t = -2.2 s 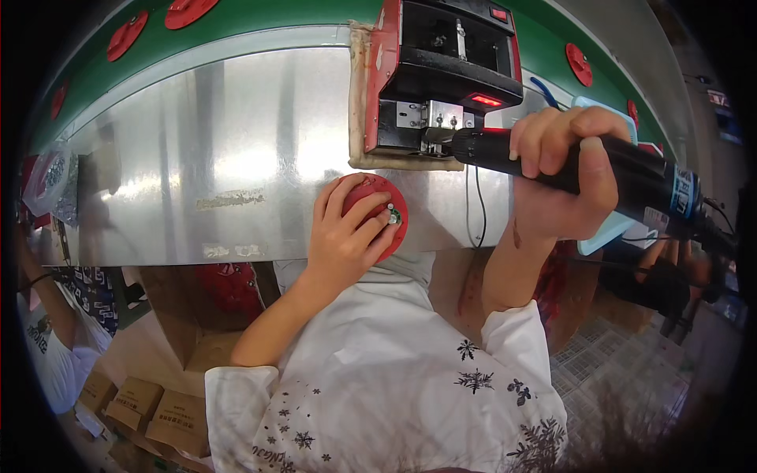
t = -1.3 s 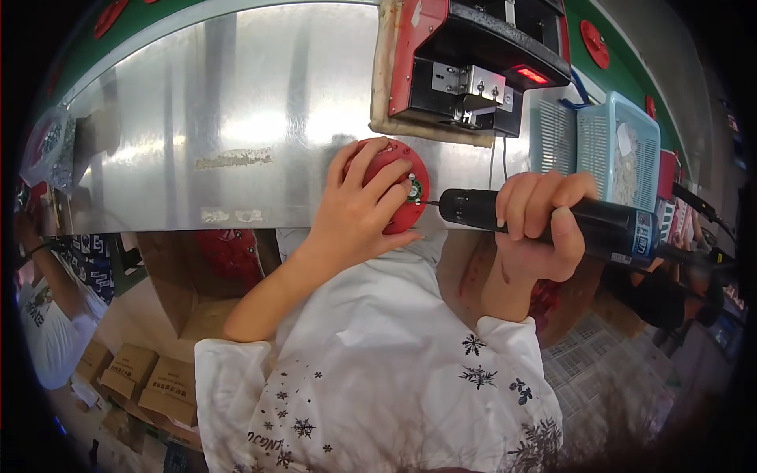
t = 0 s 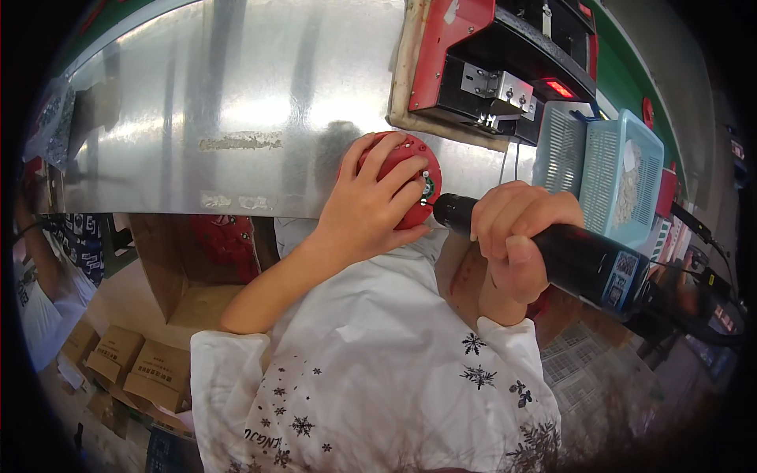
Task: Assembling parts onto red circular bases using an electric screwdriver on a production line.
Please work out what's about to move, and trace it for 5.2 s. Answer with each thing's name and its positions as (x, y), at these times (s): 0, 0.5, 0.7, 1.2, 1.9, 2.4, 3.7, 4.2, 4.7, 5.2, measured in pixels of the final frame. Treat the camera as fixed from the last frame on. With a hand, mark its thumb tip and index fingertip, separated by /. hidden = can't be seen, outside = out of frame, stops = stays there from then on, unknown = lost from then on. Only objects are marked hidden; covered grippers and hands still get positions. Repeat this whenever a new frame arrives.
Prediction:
black electric screwdriver: (546, 246) (545, 256) (523, 265) (580, 249) (618, 271) (666, 171) (564, 182) (549, 193) (654, 192) (659, 124)
red circular base: (399, 181) (396, 181) (375, 189) (196, 255) hidden hidden hidden hidden hidden hidden
red circular base: hidden hidden hidden hidden outside (418, 158) (385, 180) (382, 181) (400, 185) (395, 183)
left hand: (419, 226)/(418, 189) (418, 227)/(419, 187) (399, 228)/(401, 190) (219, 247)/(184, 241) outside (329, 171)/(345, 131) (415, 195)/(408, 182) (415, 193)/(407, 181) stops
right hand: (508, 241)/(526, 225) (492, 243)/(511, 233) (448, 279)/(472, 258) (568, 281)/(563, 196) (621, 288)/(622, 255) (639, 133)/(643, 115) (555, 168)/(551, 152) (458, 166)/(489, 157) (685, 192)/(682, 160) (654, 122)/(637, 113)

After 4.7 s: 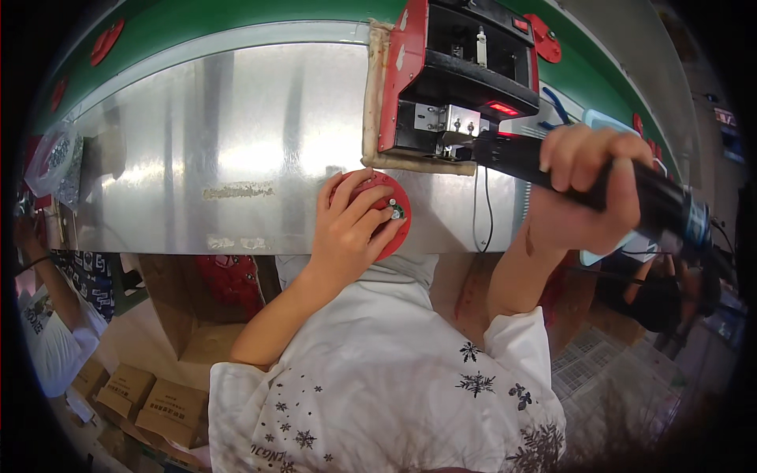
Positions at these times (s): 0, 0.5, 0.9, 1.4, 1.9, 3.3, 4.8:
black electric screwdriver: (591, 181) (570, 121) (537, 177) (505, 218) (489, 246) (566, 250) (609, 168)
red circular base: (544, 38) (544, 38) hidden hidden hidden outside (390, 227)
left hand: (395, 222)/(386, 217) (391, 221)/(383, 214) (398, 248)/(388, 215) (396, 250)/(387, 215) (396, 251)/(388, 216) outside (393, 243)/(405, 210)
right hand: (623, 172)/(615, 144) (561, 121)/(550, 117) (560, 163)/(538, 140) (507, 210)/(507, 196) (446, 239)/(463, 230) (572, 252)/(570, 234) (610, 151)/(607, 117)

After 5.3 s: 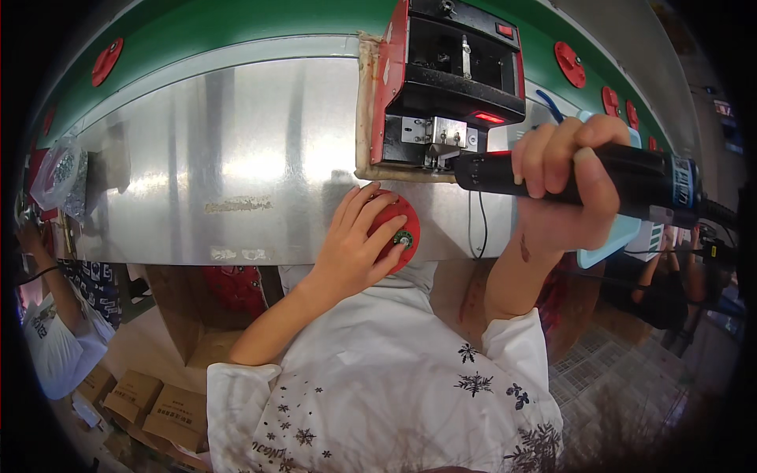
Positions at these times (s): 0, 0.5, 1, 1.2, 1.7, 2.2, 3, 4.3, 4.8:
black electric screwdriver: (577, 177) (631, 168) (575, 186) (571, 186) (554, 131) (516, 232) (503, 241) (570, 186) (570, 193)
left hand: (398, 246)/(402, 220) (400, 247)/(405, 219) (399, 249)/(402, 220) (401, 248)/(404, 219) (399, 250)/(401, 226) (400, 248)/(399, 234) (398, 249)/(397, 237) unknown
right hand: (588, 162)/(588, 128) (669, 172)/(666, 140) (567, 171)/(583, 144) (558, 177)/(561, 145) (544, 98)/(531, 94) (515, 224)/(518, 212) (464, 234)/(477, 220) (559, 157)/(569, 142) (570, 172)/(576, 149)

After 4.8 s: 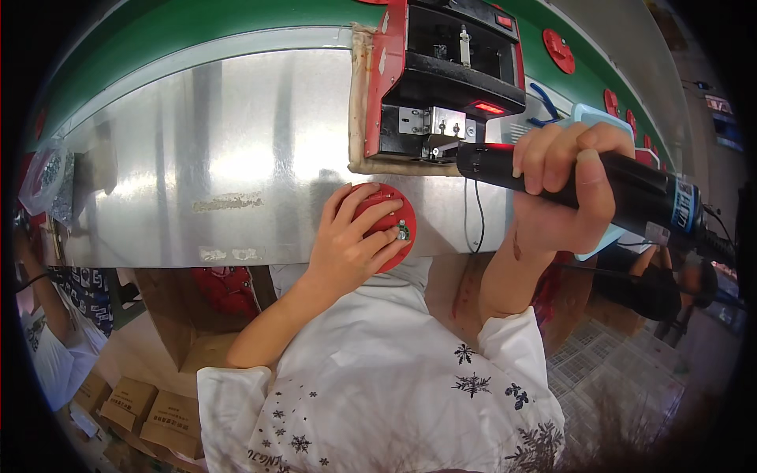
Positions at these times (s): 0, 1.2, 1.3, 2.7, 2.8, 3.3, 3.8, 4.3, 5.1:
black electric screwdriver: (582, 181) (576, 141) (578, 139) (569, 142) (562, 105) (515, 267) (496, 283) (498, 283) (510, 219)
red circular base: (377, 227) (377, 227) (377, 227) (375, 227) (380, 227) (378, 226) (377, 226) (377, 228) (219, 311)
left hand: (397, 242)/(392, 233) (395, 241)/(391, 232) (397, 242)/(393, 233) (395, 242)/(388, 232) (400, 243)/(393, 232) (372, 255)/(393, 231) (373, 254)/(393, 233) (392, 263)/(394, 236) (241, 312)/(219, 303)
right hand: (582, 159)/(586, 135) (571, 106)/(564, 100) (578, 102)/(568, 100) (523, 172)/(519, 133) (547, 76)/(528, 56) (522, 268)/(526, 249) (476, 282)/(487, 269) (449, 274)/(466, 265) (500, 201)/(501, 186)

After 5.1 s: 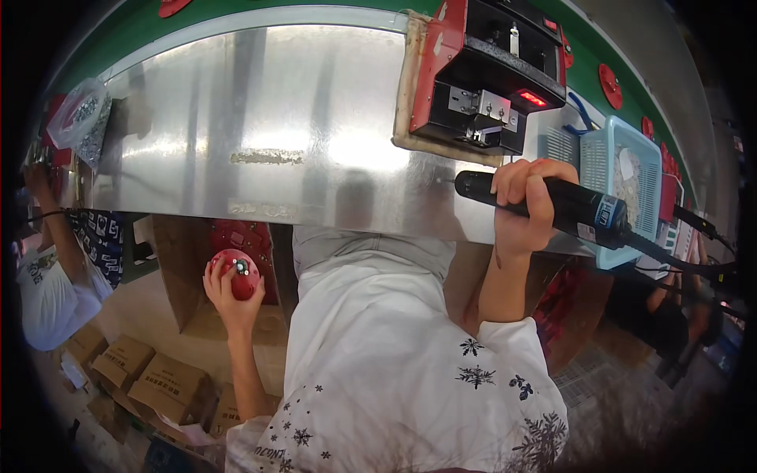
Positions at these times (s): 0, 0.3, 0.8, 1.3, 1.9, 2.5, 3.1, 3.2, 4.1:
black electric screwdriver: (544, 203) (576, 221) (672, 170) (639, 153) (619, 114) (573, 193) (549, 210) (545, 220) (619, 160)
red circular base: hidden hidden outside (334, 37) (427, 204) (431, 194) (420, 196) (421, 196) (430, 180)
left hand: (257, 279)/(237, 266) (275, 263)/(268, 255) outside (318, 26)/(326, 1) (403, 218)/(427, 194) (436, 223)/(434, 207) (437, 225)/(429, 215) (436, 226)/(428, 216) (431, 214)/(429, 202)
right hand: (536, 184)/(537, 170) (611, 224)/(604, 202) (693, 180)/(688, 153) (644, 152)/(635, 118) (588, 78)/(587, 65) (566, 179)/(561, 163) (519, 195)/(528, 189) (498, 203)/(516, 198) (617, 137)/(619, 119)

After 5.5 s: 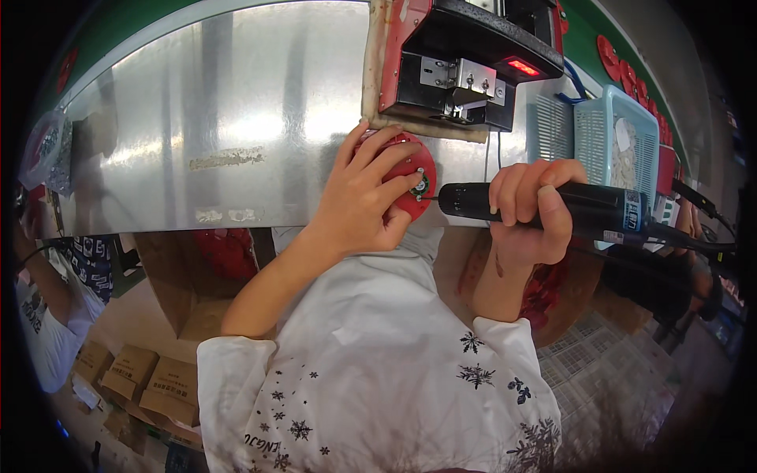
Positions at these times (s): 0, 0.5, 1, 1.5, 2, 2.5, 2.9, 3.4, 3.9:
black electric screwdriver: (544, 205) (533, 230) (545, 315) (556, 232) (580, 254) (640, 138) (641, 125) (591, 166) (556, 177)
red circular base: (395, 177) (395, 177) (321, 217) hidden hidden hidden hidden hidden hidden
red circular base: outside outside outside outside outside (289, 139) (379, 194) (386, 187) (388, 188)
left hand: (395, 205)/(413, 182) (401, 210)/(415, 181) (351, 248)/(347, 215) (199, 201)/(176, 187) outside (269, 143)/(282, 111) (368, 207)/(391, 175) (412, 205)/(410, 187) (418, 201)/(412, 188)
right hand: (548, 195)/(545, 183) (478, 205)/(501, 202) (548, 353)/(561, 290) (571, 267)/(549, 195) (572, 261)/(573, 226) (629, 111)/(619, 82) (568, 152)/(577, 115) (584, 141)/(573, 129) (551, 164)/(545, 143)

